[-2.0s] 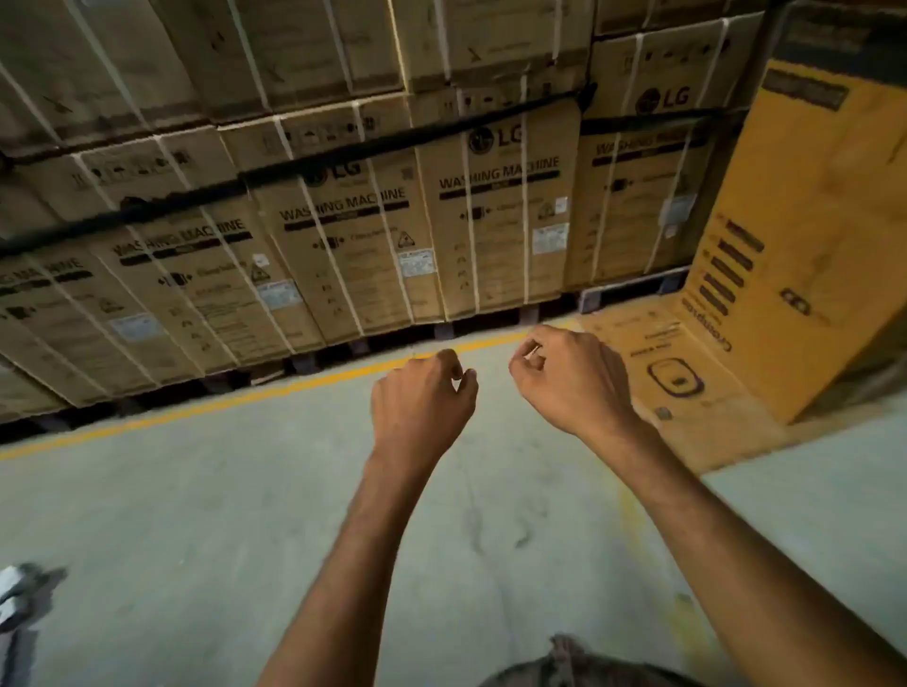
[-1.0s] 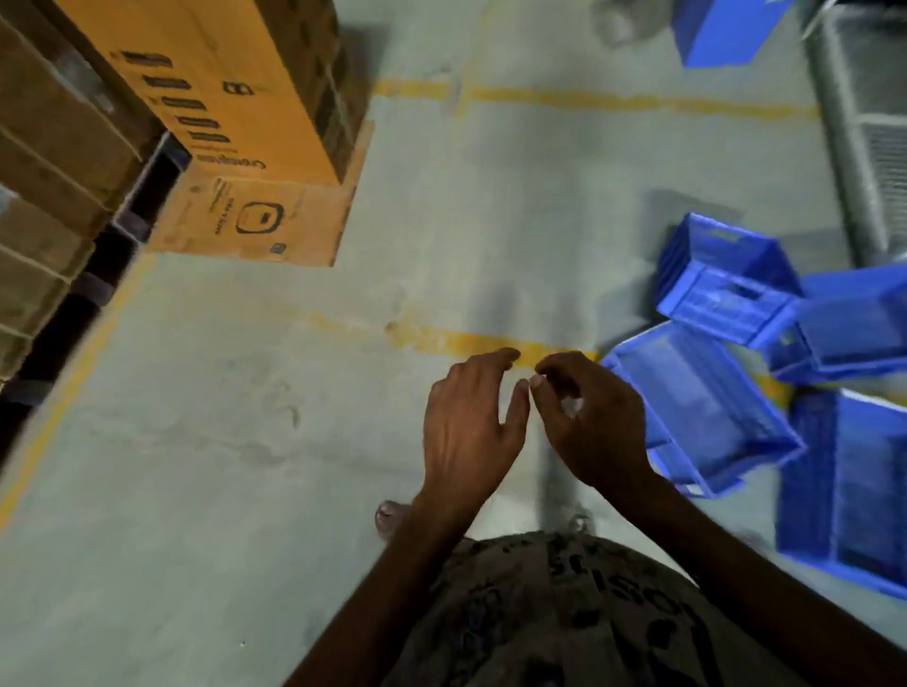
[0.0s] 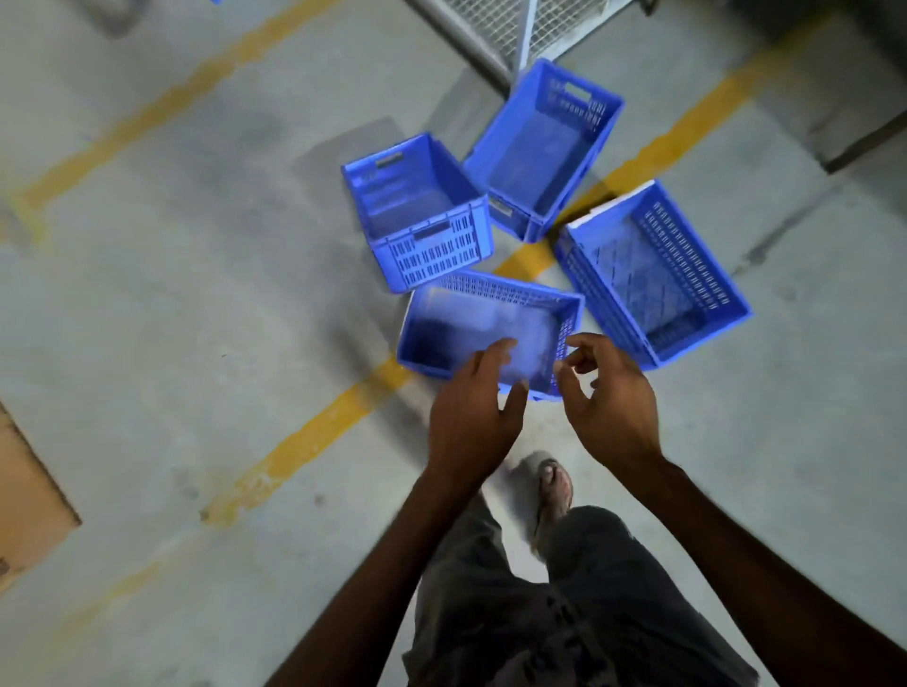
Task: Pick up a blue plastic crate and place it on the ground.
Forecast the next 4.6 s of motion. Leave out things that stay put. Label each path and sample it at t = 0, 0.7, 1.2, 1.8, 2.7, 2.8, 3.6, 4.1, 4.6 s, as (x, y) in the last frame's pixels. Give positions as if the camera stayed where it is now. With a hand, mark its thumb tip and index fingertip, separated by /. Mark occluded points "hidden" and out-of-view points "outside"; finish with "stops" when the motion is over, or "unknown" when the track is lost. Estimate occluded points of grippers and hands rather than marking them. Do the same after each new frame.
blue plastic crate with solid base: (417, 211) (417, 211) (419, 209) (372, 281) outside outside outside outside outside
left hand: (520, 380)/(508, 342) (432, 252)/(420, 238) (399, 247)/(397, 230) (296, 280)/(270, 256) outside outside outside outside outside
right hand: (562, 366)/(572, 344) (472, 263)/(467, 245) (449, 233)/(442, 219) (359, 257)/(358, 229) outside outside outside outside outside

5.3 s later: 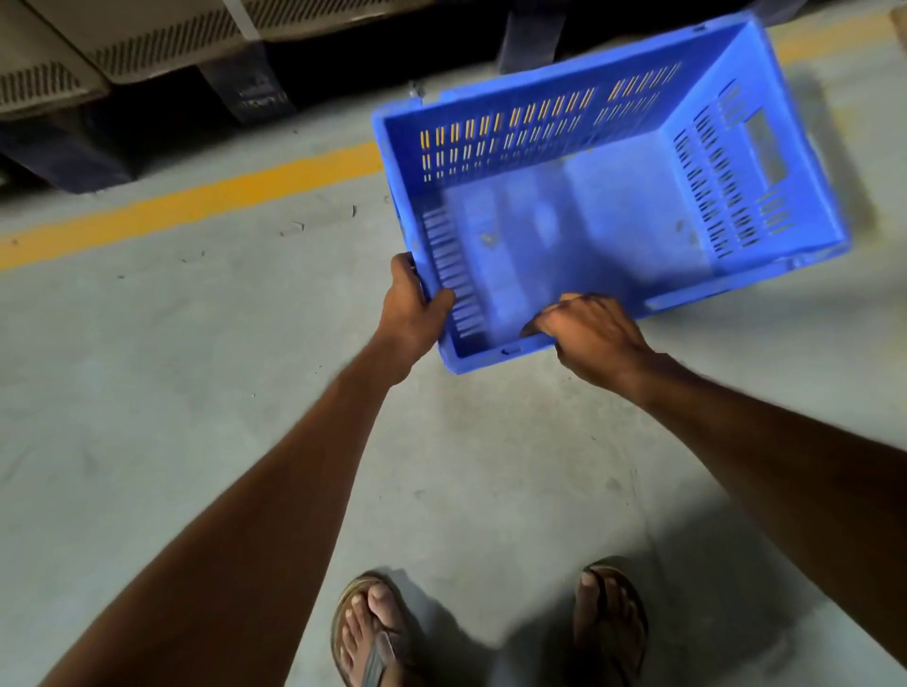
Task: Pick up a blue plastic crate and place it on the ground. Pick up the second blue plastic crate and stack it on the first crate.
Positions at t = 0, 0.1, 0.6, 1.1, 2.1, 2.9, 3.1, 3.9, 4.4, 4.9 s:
blue plastic crate with solid base: (595, 198) (596, 197) (595, 195) (580, 179) stops
left hand: (442, 295)/(424, 274) (442, 294)/(426, 267) (440, 286)/(429, 248) (463, 326)/(423, 272) unknown
right hand: (572, 338)/(526, 332) (572, 337)/(525, 331) (570, 334)/(531, 332) (706, 326)/(679, 286) unknown

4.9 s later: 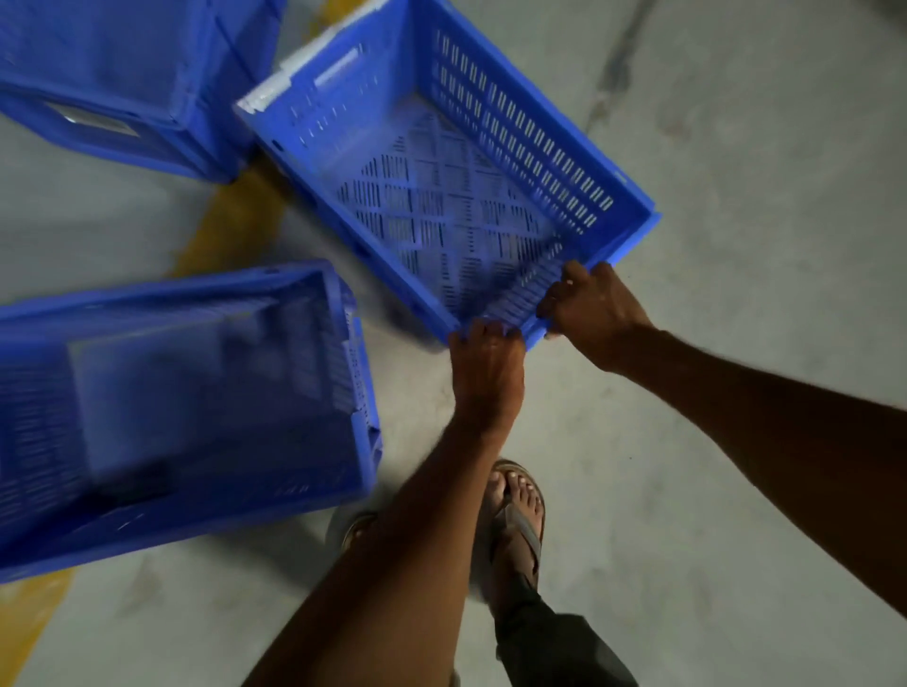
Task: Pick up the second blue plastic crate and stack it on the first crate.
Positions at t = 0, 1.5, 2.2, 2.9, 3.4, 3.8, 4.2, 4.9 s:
blue plastic crate with slotted base: (446, 177) hidden hidden hidden hidden hidden outside outside

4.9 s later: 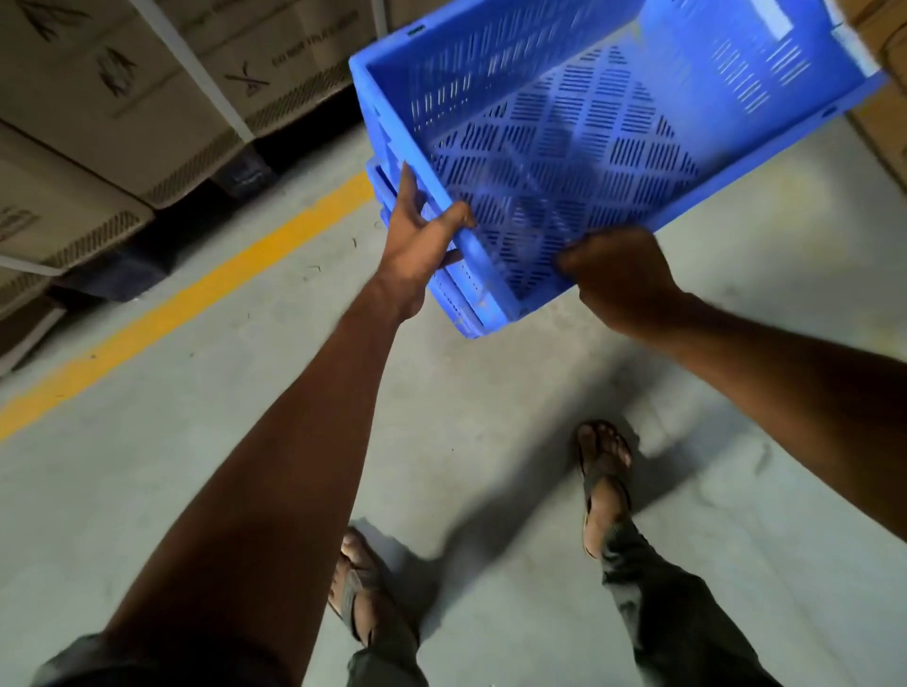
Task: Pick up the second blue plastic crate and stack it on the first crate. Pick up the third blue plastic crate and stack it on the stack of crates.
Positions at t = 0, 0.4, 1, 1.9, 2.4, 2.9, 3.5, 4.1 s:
blue plastic crate with slotted base: (595, 142) (588, 144) (590, 125) (530, 116) stops
left hand: (467, 223)/(431, 171) (462, 235)/(418, 176) (470, 231)/(450, 251) unknown

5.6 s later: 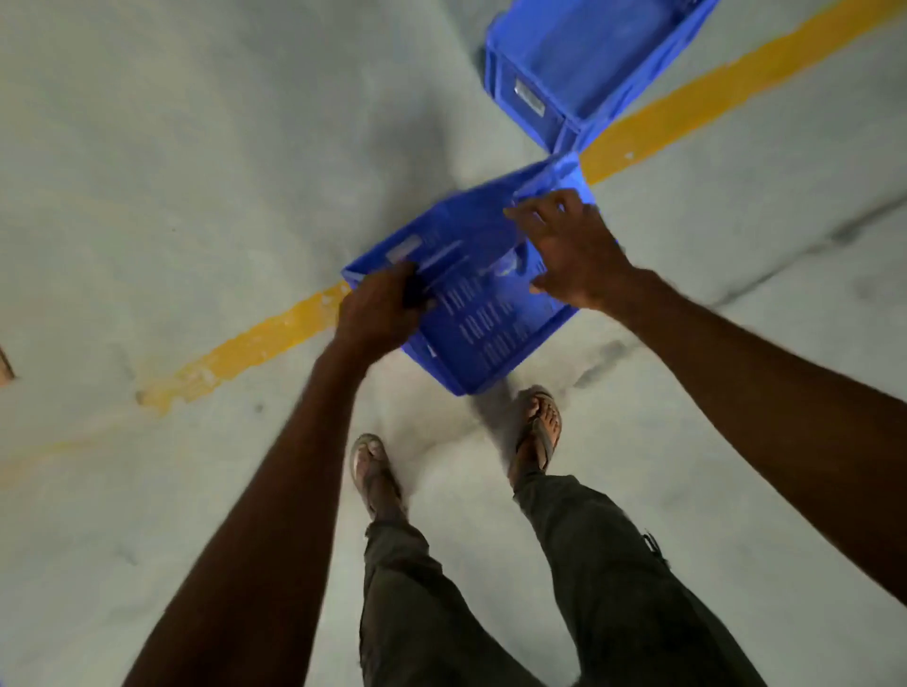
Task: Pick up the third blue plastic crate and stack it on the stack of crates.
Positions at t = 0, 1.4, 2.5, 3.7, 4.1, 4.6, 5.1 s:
blue plastic crate with broken rim: (475, 276) outside outside outside outside outside outside
left hand: (424, 307)/(409, 293) outside outside outside outside outside outside
right hand: (540, 290)/(510, 218) outside outside outside outside outside outside

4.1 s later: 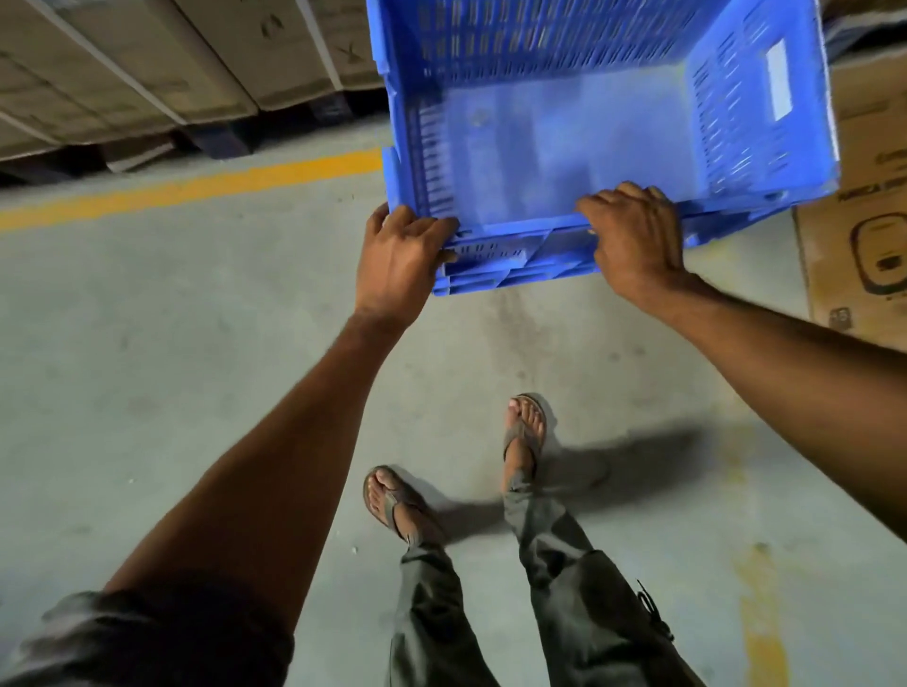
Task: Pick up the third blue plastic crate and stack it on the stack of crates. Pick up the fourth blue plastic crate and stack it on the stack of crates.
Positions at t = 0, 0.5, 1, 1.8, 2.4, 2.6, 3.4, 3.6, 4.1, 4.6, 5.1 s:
blue plastic crate with broken rim: (595, 120) (599, 140) (590, 143) (578, 119) (552, 132) (552, 132) (552, 132) (552, 132) hidden hidden hidden
left hand: (447, 247)/(442, 227) (433, 235)/(430, 212) (435, 252)/(434, 238) (421, 288)/(437, 242) (458, 661)/(470, 615) outside outside outside outside outside outside
right hand: (619, 237)/(594, 222) (612, 224)/(593, 213) (605, 232)/(579, 219) (635, 274)/(627, 231) outside/(768, 645) outside outside outside outside outside outside

